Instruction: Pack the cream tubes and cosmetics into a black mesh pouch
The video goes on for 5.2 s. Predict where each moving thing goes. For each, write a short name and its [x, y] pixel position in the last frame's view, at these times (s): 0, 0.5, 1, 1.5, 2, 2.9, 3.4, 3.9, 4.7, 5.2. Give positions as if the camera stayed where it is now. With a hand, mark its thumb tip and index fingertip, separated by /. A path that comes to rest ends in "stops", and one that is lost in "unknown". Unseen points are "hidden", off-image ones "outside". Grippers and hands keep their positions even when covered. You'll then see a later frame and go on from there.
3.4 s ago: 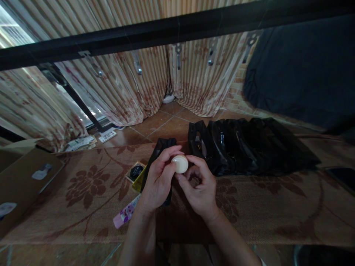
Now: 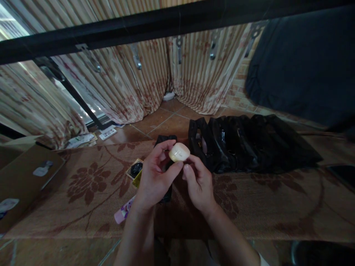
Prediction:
small bottle with cream-colored cap: [179, 153] [160, 154] [160, 157] [162, 159] [167, 162] stops
black mesh pouch: [166, 164] [166, 164] [163, 171] stops
left hand: [182, 162]/[176, 144] [163, 160]/[162, 146] [161, 162]/[166, 148] [163, 163]/[167, 147] [168, 167]/[173, 149] stops
right hand: [185, 167]/[182, 158] [166, 183]/[163, 177] [168, 180]/[172, 184] [170, 178]/[171, 182] [173, 176]/[171, 177] stops

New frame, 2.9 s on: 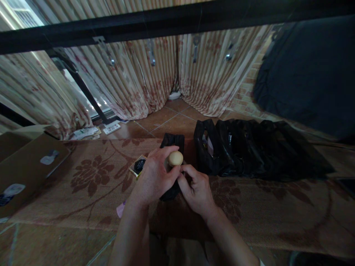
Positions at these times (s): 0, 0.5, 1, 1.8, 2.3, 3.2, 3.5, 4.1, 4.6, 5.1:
small bottle with cream-colored cap: [175, 160] [175, 160] [174, 160] [174, 160] [174, 160] [174, 160] [174, 160] [174, 160] [169, 166] [172, 177]
left hand: [177, 165]/[179, 150] [176, 164]/[179, 150] [177, 165]/[179, 150] [177, 165]/[179, 150] [176, 165]/[179, 150] [176, 165]/[179, 151] [176, 165]/[179, 151] [176, 165]/[179, 151] [170, 171]/[174, 161] [170, 171]/[173, 163]

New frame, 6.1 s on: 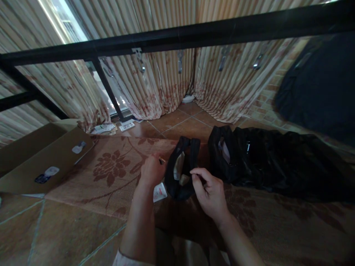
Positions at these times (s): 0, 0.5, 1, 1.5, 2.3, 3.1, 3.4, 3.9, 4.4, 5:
yellow tube with white cap: [159, 161] [158, 144] [185, 145] stops
black mesh pouch: [181, 168] [182, 168] [184, 182] stops
left hand: [167, 161]/[163, 157] [157, 149]/[158, 152] [185, 152]/[181, 146] [185, 154]/[181, 146] [185, 154]/[181, 146] [185, 152]/[180, 145] [187, 152]/[181, 146] [183, 150]/[181, 147] stops

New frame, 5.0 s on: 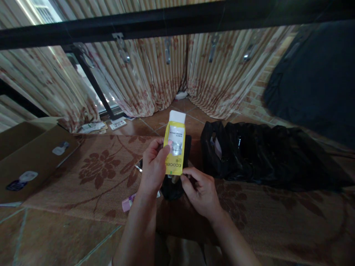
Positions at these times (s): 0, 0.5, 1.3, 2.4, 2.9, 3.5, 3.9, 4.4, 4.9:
left hand: [172, 147]/[171, 145] [173, 148]/[171, 145] [174, 147]/[171, 145] [176, 149]/[172, 145] [176, 149]/[172, 145] [175, 149]/[172, 145] [175, 152]/[171, 146] [176, 153]/[176, 148] [174, 147]/[181, 144]

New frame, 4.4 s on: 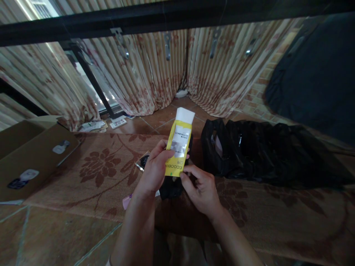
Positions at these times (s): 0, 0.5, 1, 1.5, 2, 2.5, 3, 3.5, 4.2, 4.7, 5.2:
yellow tube with white cap: [179, 144] [179, 146] [178, 153] [173, 154] [175, 152] [176, 158] [178, 161] [178, 162] [177, 166] [175, 169] [175, 169]
pink and white tube: [127, 201] [127, 201] [127, 201] [127, 201] [127, 201] [127, 201] [127, 201] [127, 201] [127, 201] [127, 201] [144, 199]
black mesh pouch: [174, 182] [173, 183] [174, 172] [175, 166] [174, 166] stops
left hand: [176, 152]/[176, 146] [174, 145]/[182, 142] [177, 156]/[179, 151] [172, 156]/[175, 152] [175, 158]/[175, 158] [175, 166]/[177, 158] [177, 166]/[179, 164] [178, 170]/[182, 171] [178, 165]/[178, 162] [150, 153]/[141, 145] [143, 182]/[136, 168]

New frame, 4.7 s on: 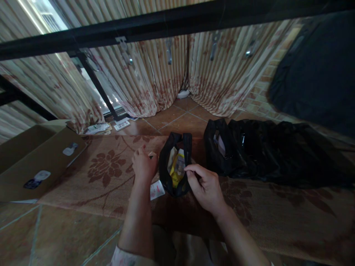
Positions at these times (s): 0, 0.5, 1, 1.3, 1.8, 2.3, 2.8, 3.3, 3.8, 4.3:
pink and white tube: [156, 191] [150, 197] [145, 199] [148, 193] hidden [206, 130] [191, 137] [185, 139] [180, 141] [180, 142]
black mesh pouch: [176, 165] [176, 166] [176, 165] [177, 165] [178, 166] [171, 146] [181, 178] stops
left hand: [154, 154]/[145, 146] [147, 182]/[141, 168] [138, 187]/[136, 186] [148, 197]/[141, 186] [163, 141]/[171, 145] [197, 145]/[199, 150] [189, 147]/[192, 153] [187, 144]/[190, 152] [186, 144]/[186, 148] [185, 143]/[186, 147]

